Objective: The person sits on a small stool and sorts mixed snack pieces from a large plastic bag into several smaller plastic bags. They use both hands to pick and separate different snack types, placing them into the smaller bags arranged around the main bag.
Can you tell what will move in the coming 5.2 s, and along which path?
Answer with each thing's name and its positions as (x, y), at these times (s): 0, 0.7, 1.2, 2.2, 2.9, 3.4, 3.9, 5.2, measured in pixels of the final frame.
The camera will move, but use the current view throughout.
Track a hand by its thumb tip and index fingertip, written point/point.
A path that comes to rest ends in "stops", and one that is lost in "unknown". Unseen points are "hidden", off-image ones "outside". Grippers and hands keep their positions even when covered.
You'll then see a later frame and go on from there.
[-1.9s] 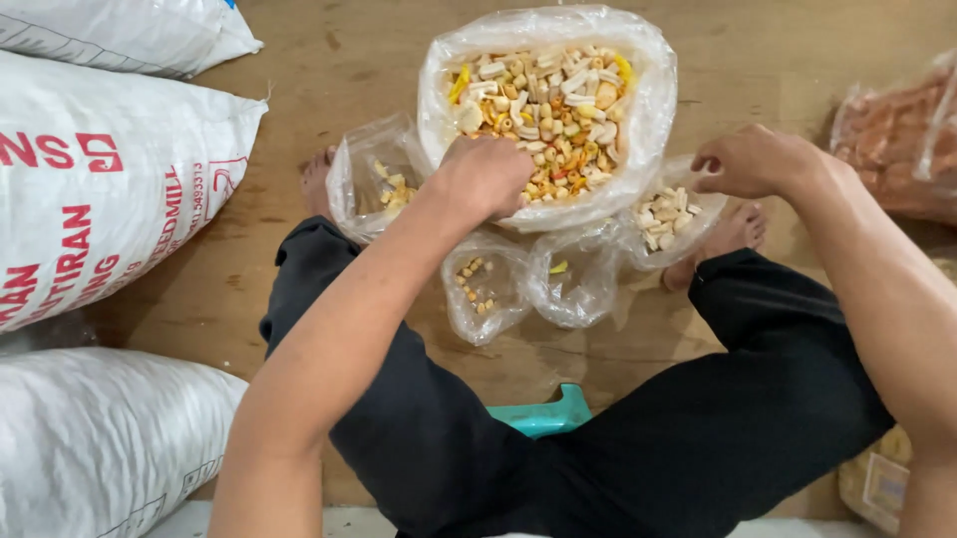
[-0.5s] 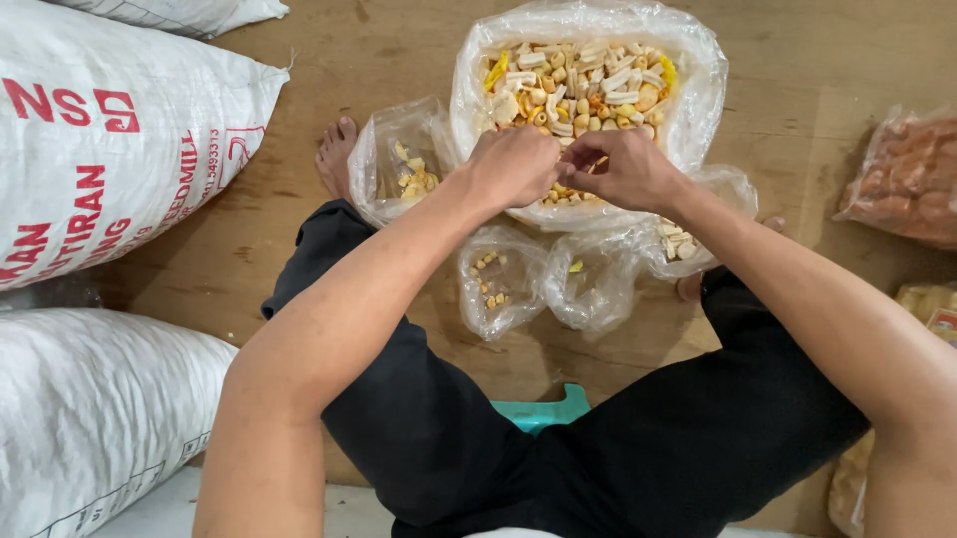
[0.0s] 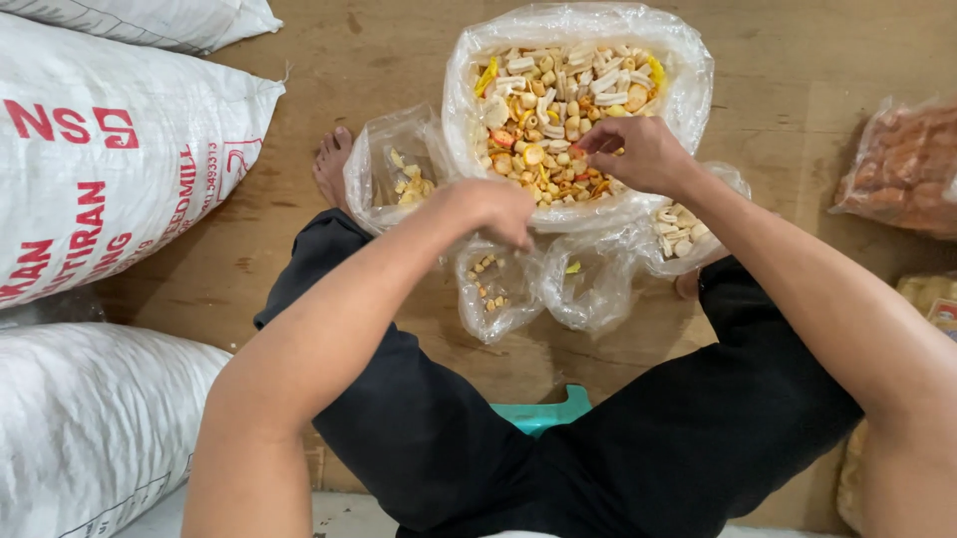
left hand: (524, 264)/(506, 251) (529, 238)/(523, 222) (548, 191)/(532, 191) (532, 218)/(523, 205) (518, 267)/(516, 249) (526, 241)/(521, 232) (541, 207)/(526, 196) (570, 169)/(549, 178)
right hand: (589, 166)/(582, 150) (573, 172)/(572, 165) (559, 175)/(551, 169) (563, 172)/(577, 168) (597, 132)/(603, 126) (580, 150)/(587, 143) (556, 191)/(552, 188) (565, 138)/(558, 156)

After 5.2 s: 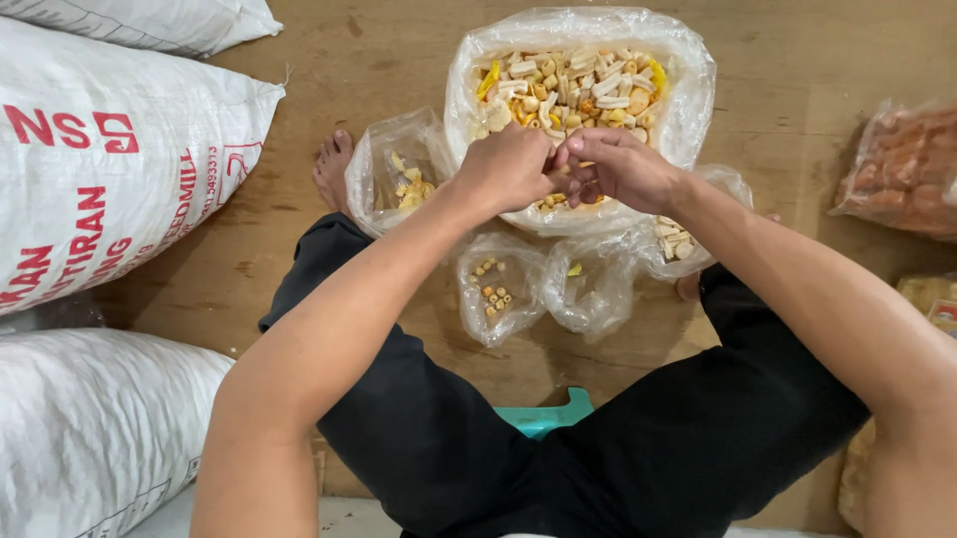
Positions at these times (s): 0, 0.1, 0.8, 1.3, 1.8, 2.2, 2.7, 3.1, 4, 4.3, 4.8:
left hand: (571, 175)/(550, 184) (558, 187)/(547, 195) (530, 260)/(503, 242) (490, 181)/(497, 188) (533, 233)/(521, 217) (491, 251)/(490, 225) (491, 178)/(488, 173) (532, 168)/(538, 163) (543, 152)/(540, 161) (617, 173)/(617, 173) (579, 143)/(586, 145)
right hand: (566, 144)/(559, 162) (575, 143)/(559, 173) (579, 139)/(560, 119) (529, 136)/(538, 144) (544, 152)/(537, 172) (557, 159)/(556, 144) (562, 168)/(570, 164) (608, 175)/(615, 168) (683, 227)/(676, 212) (651, 204)/(637, 158) (693, 203)/(709, 211)

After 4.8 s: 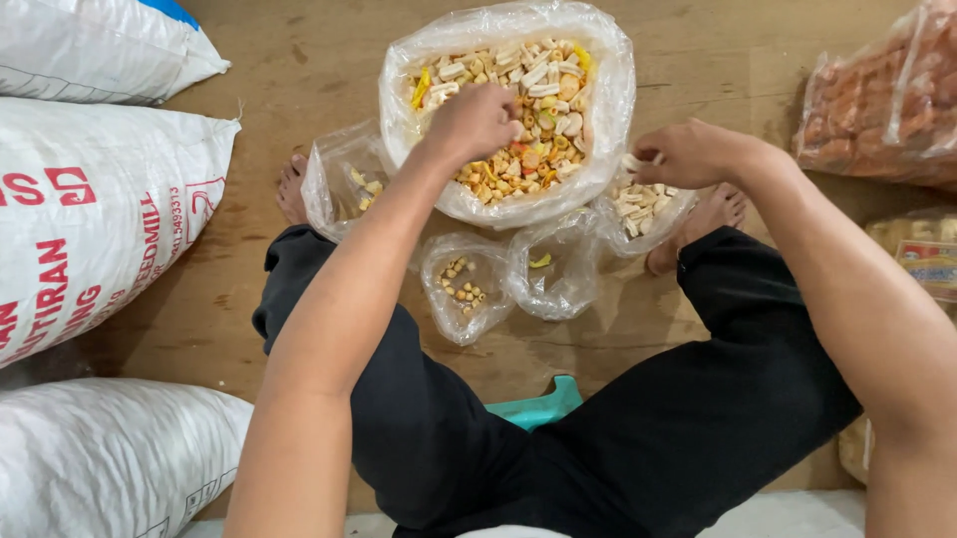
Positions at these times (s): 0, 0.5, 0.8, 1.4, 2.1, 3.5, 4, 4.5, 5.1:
yellow-green tube snack piece: hidden hidden hidden hidden (576, 167) hidden (575, 254) (543, 262) (543, 262)
left hand: (511, 130)/(519, 131) (465, 168)/(440, 157) (461, 153)/(487, 126) (465, 171)/(466, 169) (561, 180)/(544, 173) (547, 175)/(546, 155) (475, 183)/(480, 175) (468, 163)/(469, 171) (464, 169)/(466, 166)
right hand: (630, 173)/(648, 180) (647, 189)/(647, 179) (615, 195)/(622, 186) (605, 188)/(616, 188) (568, 189)/(567, 191) (545, 182)/(534, 127) (586, 259)/(575, 240) (556, 235)/(548, 222) (548, 222)/(544, 215)

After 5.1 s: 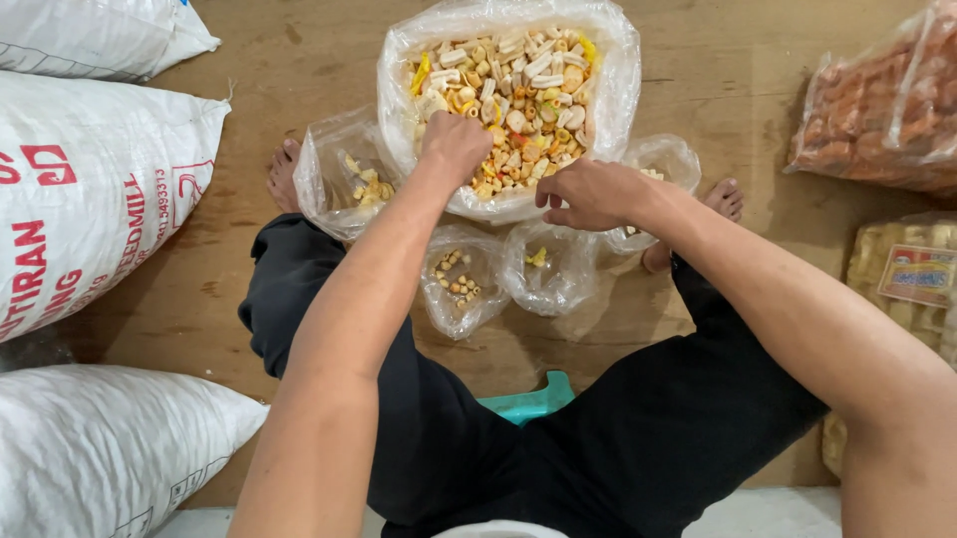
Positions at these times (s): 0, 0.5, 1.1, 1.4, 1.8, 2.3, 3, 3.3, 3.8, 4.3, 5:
small yellow ring snack piece: hidden (536, 146) (547, 253) stops
left hand: (461, 159)/(463, 157) (535, 165)/(530, 164) (469, 164)/(472, 165) (496, 187)/(500, 189) (497, 169)/(499, 173) (482, 150)/(484, 159) (459, 136)/(457, 151) (460, 135)/(458, 146) (454, 127)/(454, 131) (441, 123)/(445, 129) (422, 126)/(428, 134)
right hand: (546, 217)/(542, 209) (527, 169)/(554, 151) (570, 249)/(572, 231) (549, 185)/(551, 177) (549, 170)/(546, 160) (522, 197)/(517, 184) (532, 177)/(533, 173) (553, 105)/(547, 90) (522, 164)/(488, 123) (590, 108)/(566, 82) (576, 118)/(543, 74)

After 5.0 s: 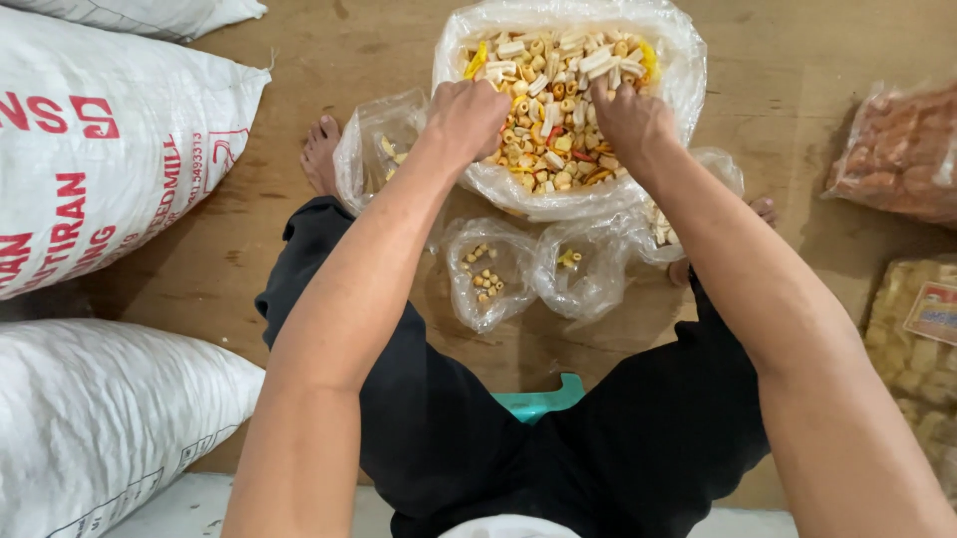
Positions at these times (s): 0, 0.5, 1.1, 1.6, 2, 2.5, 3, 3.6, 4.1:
left hand: (474, 118)/(480, 126) (473, 119)/(477, 125) (482, 114)/(484, 129) (487, 122)/(490, 135) (498, 140)/(499, 137) (508, 144)/(508, 131) (535, 143)/(532, 137) (512, 204)/(511, 190) (499, 261)/(507, 240)
right hand: (629, 123)/(600, 75) (636, 126)/(594, 80) (602, 147)/(589, 135) (580, 148)/(600, 147) (579, 156)/(586, 156) (579, 146)/(588, 141) (554, 140)/(560, 130) (574, 117)/(574, 113) (555, 133)/(554, 125)

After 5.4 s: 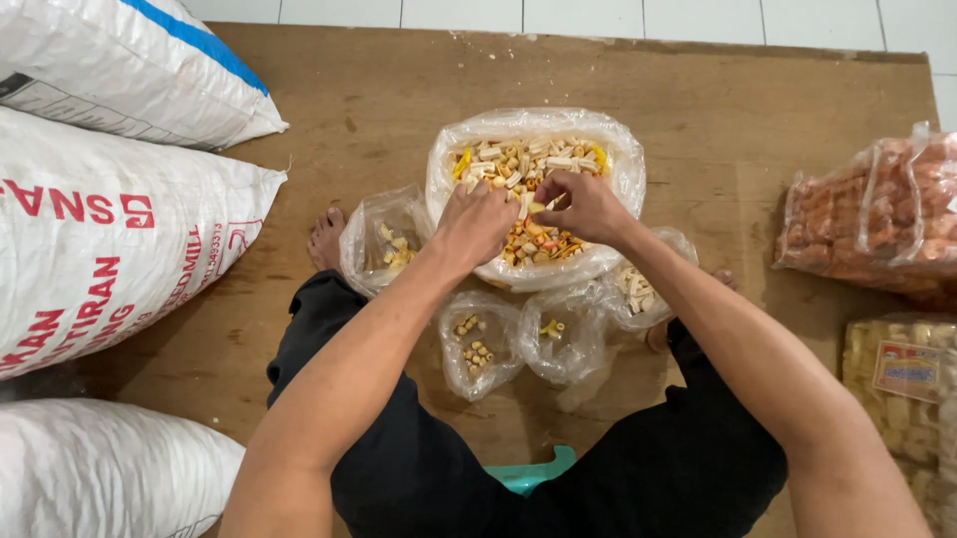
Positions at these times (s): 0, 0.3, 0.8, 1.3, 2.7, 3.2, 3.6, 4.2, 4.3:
pale yellow tube snack piece: (535, 208) (526, 214) (509, 225) (553, 312) hidden hidden hidden hidden hidden
beige tube snack piece: hidden hidden hidden hidden (522, 201) (497, 295) hidden hidden hidden
left hand: (499, 237)/(503, 219) (531, 223)/(520, 203) (513, 237)/(498, 226) (513, 283)/(510, 271) (526, 239)/(506, 223) (487, 312)/(482, 293) (479, 300)/(470, 277) (504, 229)/(502, 210) (512, 231)/(511, 224)
right hand: (535, 224)/(537, 204) (530, 224)/(531, 216) (517, 223)/(514, 235) (559, 307)/(564, 310) (527, 212)/(527, 225) (551, 205)/(549, 198) (533, 217)/(544, 202) (521, 219)/(516, 222) (518, 225)/(514, 225)

